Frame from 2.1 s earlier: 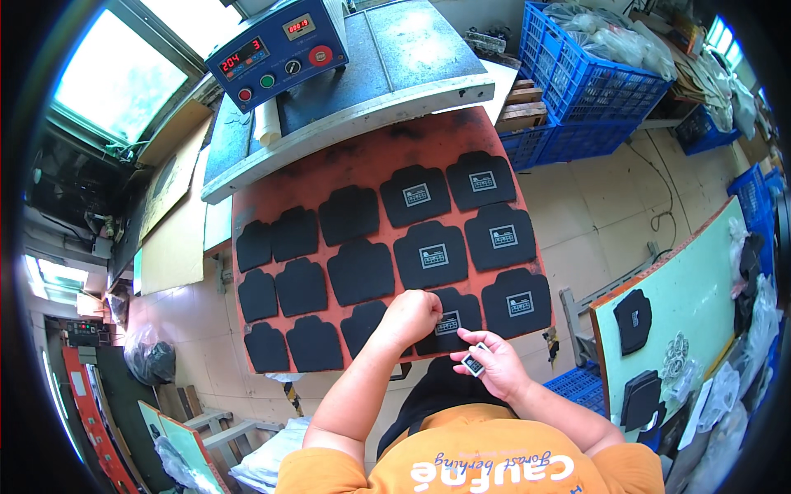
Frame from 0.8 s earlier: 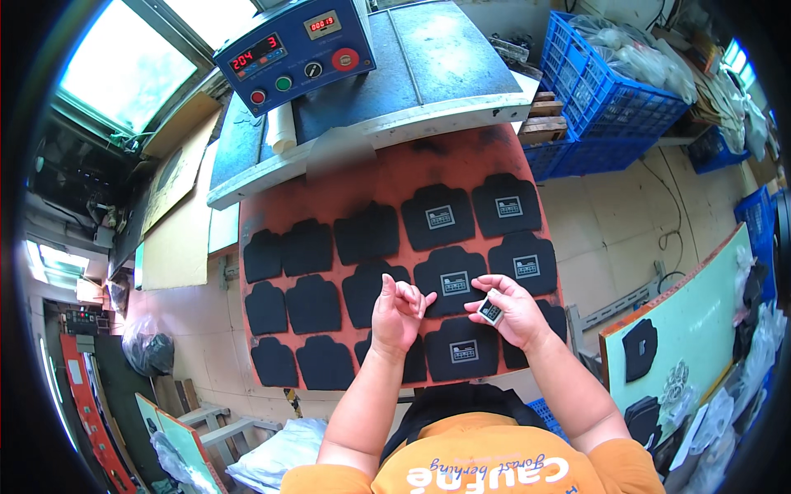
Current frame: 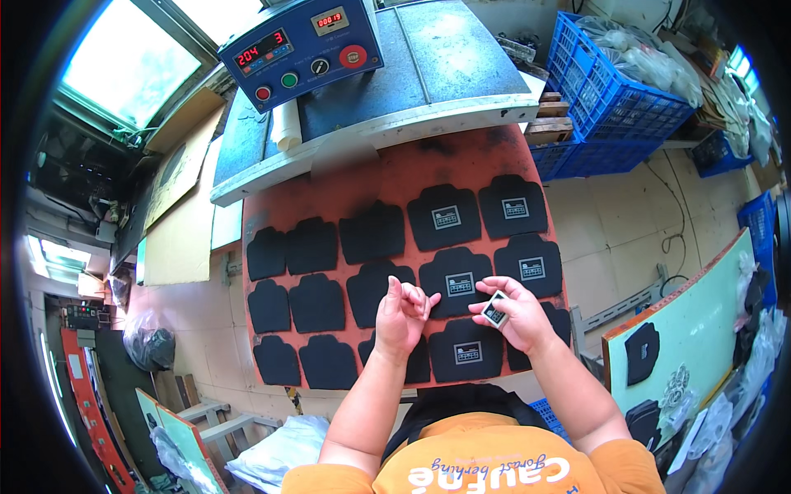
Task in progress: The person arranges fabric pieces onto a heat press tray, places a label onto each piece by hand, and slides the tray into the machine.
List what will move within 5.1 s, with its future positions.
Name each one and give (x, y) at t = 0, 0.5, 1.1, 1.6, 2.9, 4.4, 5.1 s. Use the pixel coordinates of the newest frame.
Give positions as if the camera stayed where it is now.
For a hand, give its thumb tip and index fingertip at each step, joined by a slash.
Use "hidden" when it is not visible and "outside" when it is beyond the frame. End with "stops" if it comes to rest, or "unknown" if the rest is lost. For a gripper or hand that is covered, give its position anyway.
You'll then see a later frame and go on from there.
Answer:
stack of logo labels: (496, 312) (463, 384) (433, 408) (430, 403) (425, 397) (412, 393) (420, 346)
logo label: hidden (458, 379) (400, 358) (400, 355) (404, 353) (393, 357) (393, 357)
logo label: hidden hidden hidden hidden hidden (398, 374) (389, 294)
left hand: (388, 277)/(414, 303) (449, 378)/(446, 374) (392, 351)/(392, 346) (389, 346)/(392, 346) (395, 343)/(398, 341) (384, 368)/(386, 368) (378, 287)/(380, 287)
right hand: (495, 299)/(487, 282) (463, 372)/(462, 369) (430, 394)/(422, 383) (431, 387)/(425, 376) (429, 381)/(425, 370) (409, 379)/(409, 379) (423, 328)/(417, 316)

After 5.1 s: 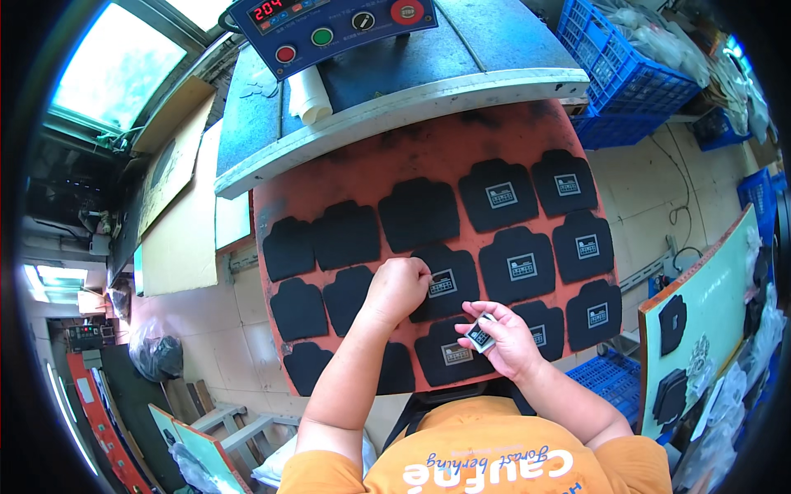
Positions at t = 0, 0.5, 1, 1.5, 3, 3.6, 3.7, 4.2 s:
stack of logo labels: (481, 336) (477, 332) (473, 328) (476, 346) (466, 269) (464, 273) stops
left hand: (428, 276)/(428, 275) (429, 276)/(428, 276) (428, 276)/(428, 278) (441, 323)/(437, 315) (408, 210)/(409, 209) (410, 210)/(411, 210) (410, 210)/(411, 209) (405, 215)/(401, 207)

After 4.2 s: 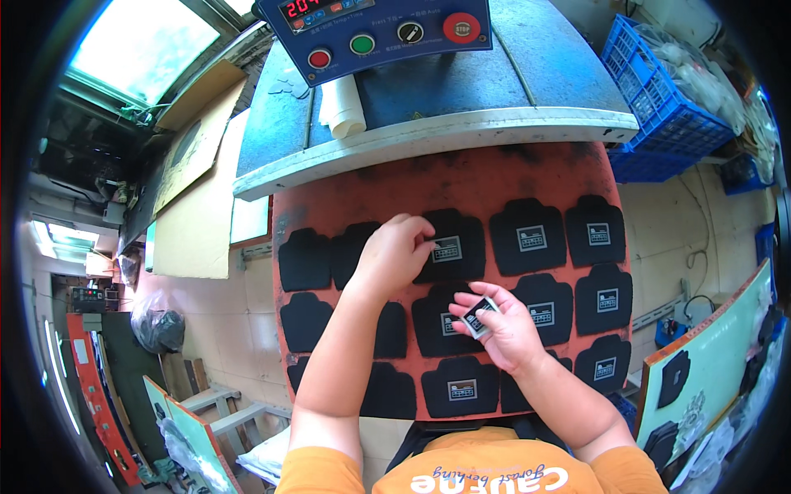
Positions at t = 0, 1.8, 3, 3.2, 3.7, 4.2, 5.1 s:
stack of logo labels: (480, 317) hidden (477, 291) (477, 292) (477, 293) (479, 311) (456, 358)

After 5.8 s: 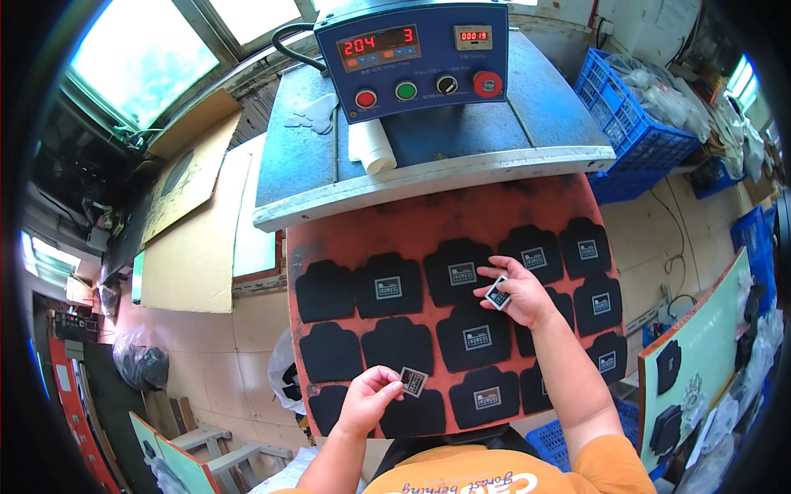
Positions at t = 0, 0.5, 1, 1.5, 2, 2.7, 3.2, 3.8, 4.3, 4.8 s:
stack of logo labels: (498, 294) (500, 298) (503, 303) (500, 304) (497, 302) (506, 328) (451, 401) (448, 396) stops
logo label: (413, 382) (395, 348) (375, 308) (418, 261) (420, 262) (406, 294) (398, 352) stops

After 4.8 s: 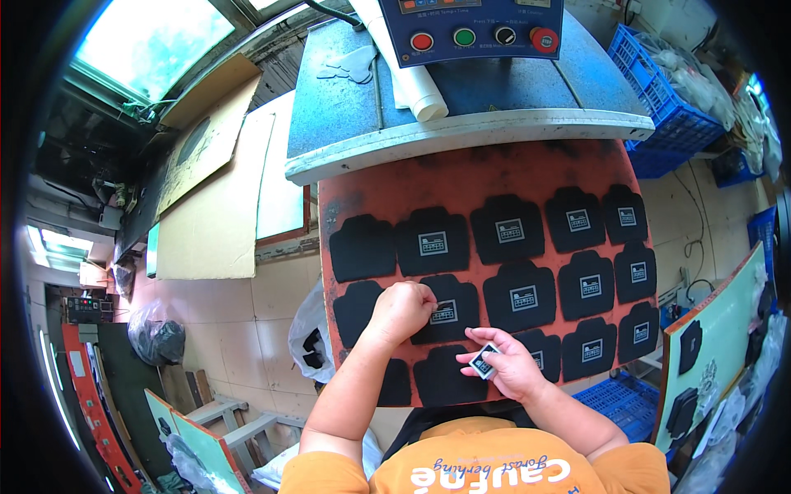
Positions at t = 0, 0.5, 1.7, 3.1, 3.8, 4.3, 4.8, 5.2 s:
stack of logo labels: (484, 362) (473, 357) (469, 422) (487, 355) (490, 413) stops
logo label: hidden hidden (448, 393) (364, 307) (451, 388) (453, 377) stops
left hand: (434, 306)/(431, 302) (433, 303)/(431, 303) (439, 389)/(438, 389) (362, 316)/(369, 322) (442, 382)/(441, 382) (444, 370)/(441, 367) stops
right hand: (484, 353)/(474, 331) (473, 350)/(462, 327) (465, 408)/(463, 404) (492, 350)/(486, 313) (489, 409)/(486, 395) (490, 415)/(486, 400) (489, 413)/(484, 395) (488, 411)/(482, 393)

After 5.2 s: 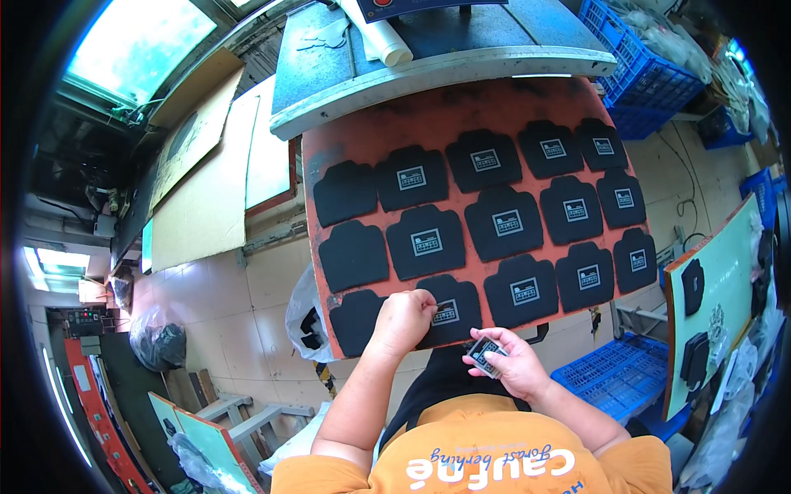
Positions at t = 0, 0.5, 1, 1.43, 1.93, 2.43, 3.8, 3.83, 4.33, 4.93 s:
stack of logo labels: (486, 356) (482, 354) (474, 348) (465, 366) (436, 392) (416, 378) (404, 367) (403, 367) (394, 380) (395, 315)
logo label: hidden hidden hidden (457, 362) (370, 338) (370, 326) stops
logo label: hidden hidden hidden hidden hidden hidden hidden hidden (387, 371) (364, 259)
left hand: (435, 306)/(433, 305) (434, 307)/(434, 306) (435, 308)/(433, 307) (443, 359)/(438, 354) (363, 334)/(363, 334) (363, 320)/(364, 316) (363, 320)/(362, 316) (362, 322)/(360, 317) (378, 375)/(379, 372) (353, 254)/(354, 249)
right hand: (486, 352)/(478, 333) (482, 349)/(474, 330) (472, 346)/(463, 325) (464, 362)/(462, 354) (426, 381)/(421, 376) (409, 366)/(403, 351) (399, 356)/(393, 339) (399, 357)/(394, 340) (390, 372)/(389, 371) (394, 296)/(388, 282)

